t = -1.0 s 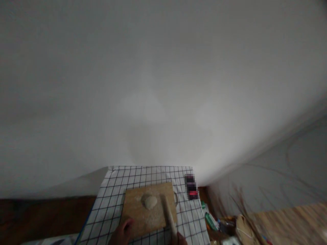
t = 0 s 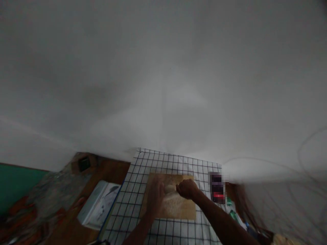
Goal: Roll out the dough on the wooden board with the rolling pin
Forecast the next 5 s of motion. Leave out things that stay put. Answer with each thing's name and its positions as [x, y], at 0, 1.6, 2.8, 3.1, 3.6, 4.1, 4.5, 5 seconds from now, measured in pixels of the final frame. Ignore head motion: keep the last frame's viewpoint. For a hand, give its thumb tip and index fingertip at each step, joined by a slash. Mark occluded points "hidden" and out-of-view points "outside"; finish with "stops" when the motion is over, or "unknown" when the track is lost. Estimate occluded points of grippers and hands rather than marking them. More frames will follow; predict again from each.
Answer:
wooden rolling pin: [171, 191] [173, 210] [176, 198] [177, 203] [175, 201] [176, 202] [176, 210] [170, 219]
piece of pale dough: [170, 189] [172, 190] [176, 195] [176, 195] [176, 195] [176, 195] [176, 195] [175, 198]
left hand: [163, 186]/[163, 179] [170, 189]/[172, 183] [173, 198]/[177, 187] [175, 197]/[178, 185] [170, 189]/[173, 179] [171, 190]/[172, 179] [169, 191]/[171, 180] [169, 193]/[170, 183]
right hand: [177, 186]/[182, 191] [180, 208]/[182, 211] [182, 190]/[179, 179] [185, 195]/[183, 183] [183, 193]/[180, 184] [184, 196]/[182, 183] [188, 212]/[186, 199] unknown

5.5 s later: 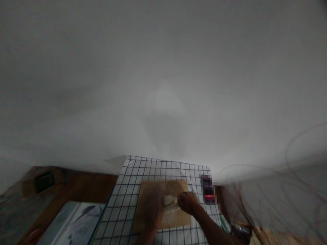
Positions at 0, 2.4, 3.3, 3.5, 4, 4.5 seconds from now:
wooden rolling pin: [170, 206] [172, 213] [171, 218] [171, 212] [173, 211] [174, 210]
right hand: [179, 197]/[181, 201] [182, 207]/[178, 196] [181, 223]/[177, 217] [183, 218]/[178, 213] [177, 217]/[176, 198] [177, 217]/[176, 195]

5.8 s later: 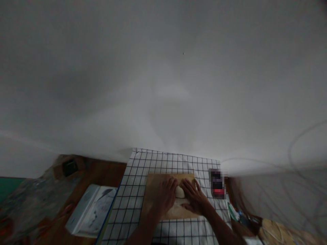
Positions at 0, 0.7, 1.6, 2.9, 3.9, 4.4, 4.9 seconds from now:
wooden rolling pin: [179, 201] [181, 203] [180, 210] [180, 200] [183, 206] [182, 201] [183, 199]
left hand: [172, 192]/[178, 181] [173, 193]/[179, 181] [172, 201]/[177, 189] [170, 188]/[171, 176] [175, 193]/[179, 182] [171, 189]/[175, 180] [171, 194]/[175, 182]
right hand: [184, 206]/[182, 186] [183, 208]/[185, 188] [183, 214]/[188, 200] [185, 199]/[184, 183] [193, 208]/[195, 194] [194, 192]/[191, 180] [191, 187]/[187, 175]

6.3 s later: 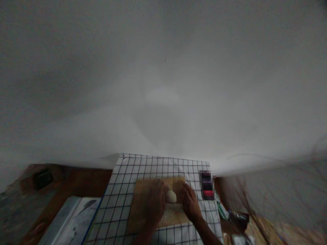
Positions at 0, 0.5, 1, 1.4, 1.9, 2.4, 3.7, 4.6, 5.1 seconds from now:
wooden rolling pin: [173, 206] [175, 206] [178, 204] [175, 200] [176, 208] [179, 212] [177, 210] [176, 214] [176, 210]
left hand: [162, 193]/[164, 184] [160, 198]/[163, 186] [161, 197]/[163, 186] [161, 199]/[164, 187] [165, 201]/[176, 192] [168, 199]/[172, 190] [167, 202]/[172, 187] [166, 203]/[173, 192] unknown
right hand: [185, 197]/[182, 188] [190, 188]/[192, 182] [195, 185]/[192, 184] [187, 180]/[186, 177] [189, 203]/[186, 208] [191, 203]/[190, 211] [190, 201]/[188, 189] [189, 214]/[192, 203] unknown

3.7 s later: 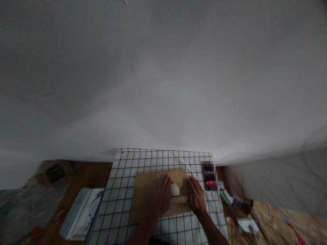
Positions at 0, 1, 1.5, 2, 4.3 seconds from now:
wooden rolling pin: [179, 200] [178, 204] [178, 200] [178, 196] [179, 193]
right hand: [191, 191]/[189, 180] [191, 204]/[193, 193] unknown

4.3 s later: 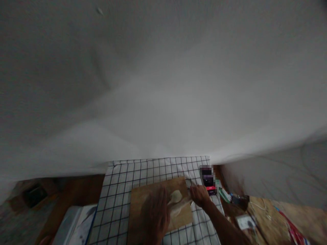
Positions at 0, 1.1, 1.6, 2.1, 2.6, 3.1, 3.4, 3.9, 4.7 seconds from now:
wooden rolling pin: [179, 205] [181, 215] [179, 228] outside [173, 216] [171, 206] [169, 206] [169, 209] [172, 214]
piece of pale dough: [175, 198] [178, 199] [178, 200] [166, 205] [165, 204] [166, 201] stops
left hand: [170, 209]/[170, 193] [170, 210]/[173, 194] [174, 206]/[177, 189] [165, 208]/[172, 198] [153, 211]/[158, 200] [157, 203]/[159, 191] [156, 201]/[158, 188] [156, 204]/[159, 188] [163, 202]/[164, 188]
right hand: [193, 190]/[192, 189] [199, 219]/[194, 216] [188, 234]/[188, 228] outside/[184, 242] [191, 207]/[186, 205] [186, 195]/[184, 195] [177, 189]/[176, 190] [177, 192]/[171, 182] [185, 204]/[181, 191]

